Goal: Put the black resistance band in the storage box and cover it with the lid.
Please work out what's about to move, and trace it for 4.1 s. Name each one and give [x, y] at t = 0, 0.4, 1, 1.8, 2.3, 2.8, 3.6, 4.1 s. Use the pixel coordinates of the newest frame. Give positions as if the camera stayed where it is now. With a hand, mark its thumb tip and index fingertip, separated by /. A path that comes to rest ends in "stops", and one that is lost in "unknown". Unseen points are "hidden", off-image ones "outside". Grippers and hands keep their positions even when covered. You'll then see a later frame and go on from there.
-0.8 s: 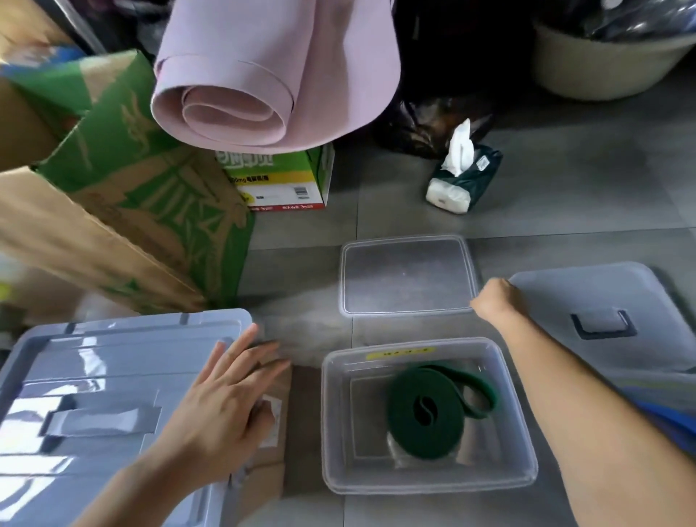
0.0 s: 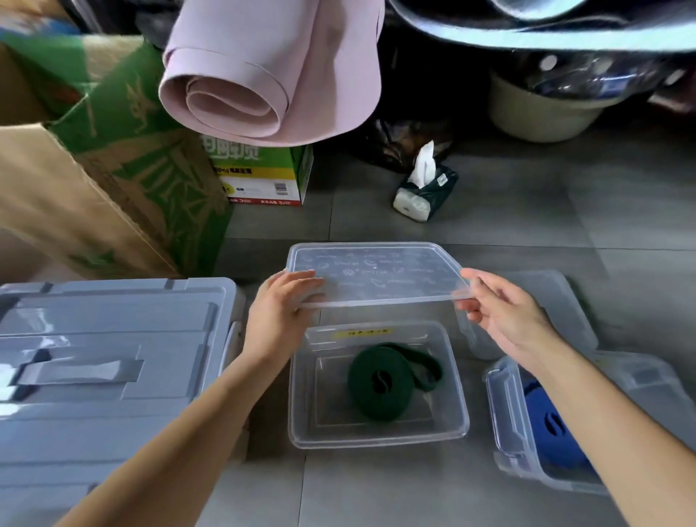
clear flat rectangular lid: [377, 273] [417, 269] [376, 376] [379, 384] [376, 383] [380, 389] [377, 385] [367, 388]
left hand: [309, 301]/[320, 281] [312, 257]/[310, 259] [306, 355]/[286, 334] [314, 366]/[308, 365] [297, 358]/[295, 389] [303, 313]/[300, 355] [366, 397]/[333, 351] [543, 419]/[508, 352]
right hand: [465, 285]/[460, 271] [502, 251]/[519, 242] [429, 352]/[446, 329] [442, 368]/[455, 389] [450, 356]/[453, 387] [439, 312]/[450, 353] [395, 397]/[434, 356] [620, 361]/[666, 353]

